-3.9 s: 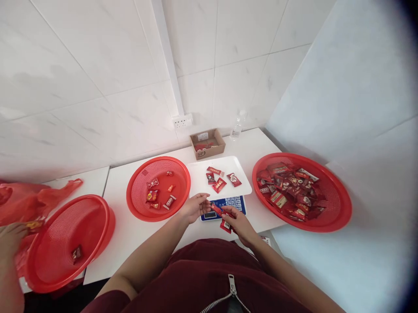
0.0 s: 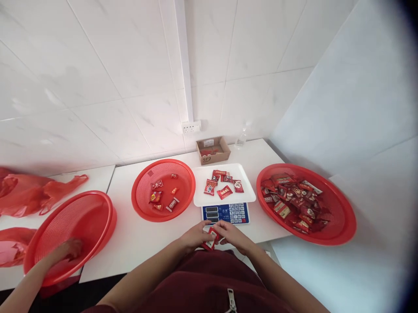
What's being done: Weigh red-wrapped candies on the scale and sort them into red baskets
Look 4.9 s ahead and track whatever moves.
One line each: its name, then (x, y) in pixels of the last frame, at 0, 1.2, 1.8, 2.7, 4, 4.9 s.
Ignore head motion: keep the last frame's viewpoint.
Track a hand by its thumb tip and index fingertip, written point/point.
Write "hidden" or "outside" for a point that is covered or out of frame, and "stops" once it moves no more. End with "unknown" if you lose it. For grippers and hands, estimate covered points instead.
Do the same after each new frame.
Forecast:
red candy packet with white label: (210, 239) (227, 238) (230, 230) (245, 231) (234, 241) (290, 207)
left hand: (218, 237)/(213, 223) (228, 237)/(227, 235) (233, 229)/(227, 231) (248, 229)/(240, 232) (238, 240)/(230, 240) (196, 232)/(197, 229)
right hand: (212, 225)/(214, 233) (227, 224)/(231, 236) (278, 218)/(277, 214) (257, 186)/(251, 176) (264, 210)/(258, 206) (288, 209)/(280, 211)

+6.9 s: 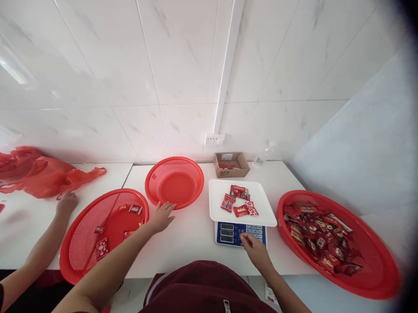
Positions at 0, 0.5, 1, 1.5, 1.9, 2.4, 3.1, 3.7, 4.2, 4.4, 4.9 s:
red plastic basket: (174, 183) (181, 198) (181, 199) (181, 200) (181, 200) (181, 200) (173, 187) stops
left hand: (172, 214)/(176, 205) (180, 228)/(179, 229) (178, 230)/(176, 229) (178, 230)/(176, 230) (178, 230)/(176, 230) (179, 229)/(177, 230) (181, 212)/(179, 211) (193, 221)/(187, 211) unknown
right hand: (242, 236)/(240, 239) (233, 209)/(236, 198) (245, 191)/(242, 191) (224, 187)/(228, 182) (225, 198)/(223, 196) unknown

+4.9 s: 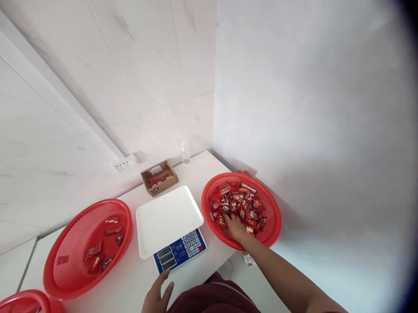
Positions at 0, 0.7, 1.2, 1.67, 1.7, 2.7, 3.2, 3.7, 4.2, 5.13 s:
large red snack packet with cartoon print: hidden (227, 215) (173, 220) stops
small dark red candy packet: hidden hidden hidden hidden hidden hidden hidden (226, 236) (218, 239) (154, 225)
small orange-red candy packet: hidden hidden hidden hidden hidden hidden hidden (258, 243) (251, 253) (216, 307)
left hand: (168, 280)/(167, 270) (169, 287)/(170, 272) (165, 293)/(167, 275) (161, 296)/(165, 279) (161, 295)/(165, 278) (200, 269)/(198, 253) (218, 257)/(212, 247) (230, 224)/(227, 224) (225, 236)/(215, 231) (200, 307)/(206, 284)
right hand: (224, 227)/(221, 213) (228, 214)/(227, 216) (191, 213)/(191, 207) (233, 227)/(234, 218) (230, 227)/(231, 219) (217, 223)/(215, 210) (230, 211)/(226, 208) (237, 235)/(228, 230) (228, 240)/(220, 232) (192, 275)/(192, 279)

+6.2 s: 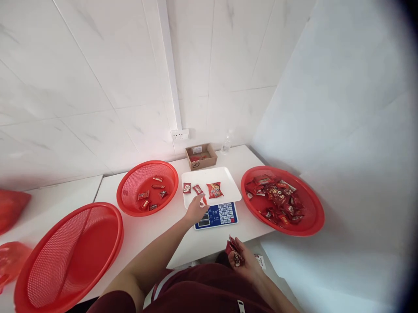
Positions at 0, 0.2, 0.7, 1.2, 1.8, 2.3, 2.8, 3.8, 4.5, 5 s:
small red candy packet with white logo: (187, 188) (187, 187) (196, 185) stops
small red candy packet with white logo: hidden hidden hidden hidden (222, 240) (202, 181) (206, 178) stops
left hand: (209, 207)/(206, 196) (204, 200)/(199, 189) (222, 217)/(224, 203) (234, 273)/(237, 265) (224, 241)/(222, 236) (206, 185)/(206, 185) (227, 242)/(228, 241) (220, 191)/(212, 179) (217, 190)/(209, 177) (213, 193)/(208, 180)
right hand: (232, 236)/(231, 239) (233, 235)/(234, 237) (235, 233)/(234, 235) (223, 242)/(219, 243) (226, 244)/(224, 245) (238, 239)/(233, 238) (230, 234)/(221, 239) (242, 232)/(235, 231) (241, 229)/(236, 229) (235, 230)/(230, 230)

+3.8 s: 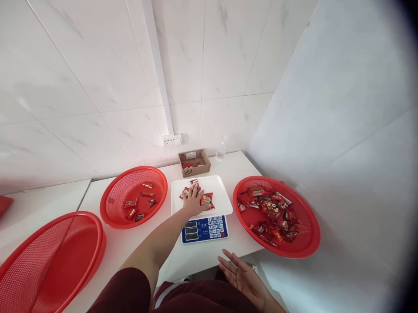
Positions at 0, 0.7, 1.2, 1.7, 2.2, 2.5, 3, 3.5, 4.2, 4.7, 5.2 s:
red plastic basket: (49, 265) (49, 265) (49, 265) (49, 265) (49, 265) (49, 265) (49, 265) (49, 265) (49, 265) (49, 265) (48, 280)
left hand: (210, 203)/(203, 189) (208, 201)/(200, 186) (202, 205)/(198, 190) (184, 243)/(182, 227) (189, 260)/(189, 247) (202, 273)/(203, 260) (208, 275)/(209, 261) (214, 277)/(211, 262) (198, 275)/(196, 258) (135, 237)/(129, 226) (118, 218)/(98, 214)
right hand: (229, 252)/(223, 249) (229, 248)/(224, 246) (223, 249)/(218, 247) (208, 254)/(204, 252) (210, 251)/(206, 250) (250, 227)/(246, 224) (265, 227)/(256, 218) (257, 224)/(250, 211) (255, 227)/(256, 227) unknown

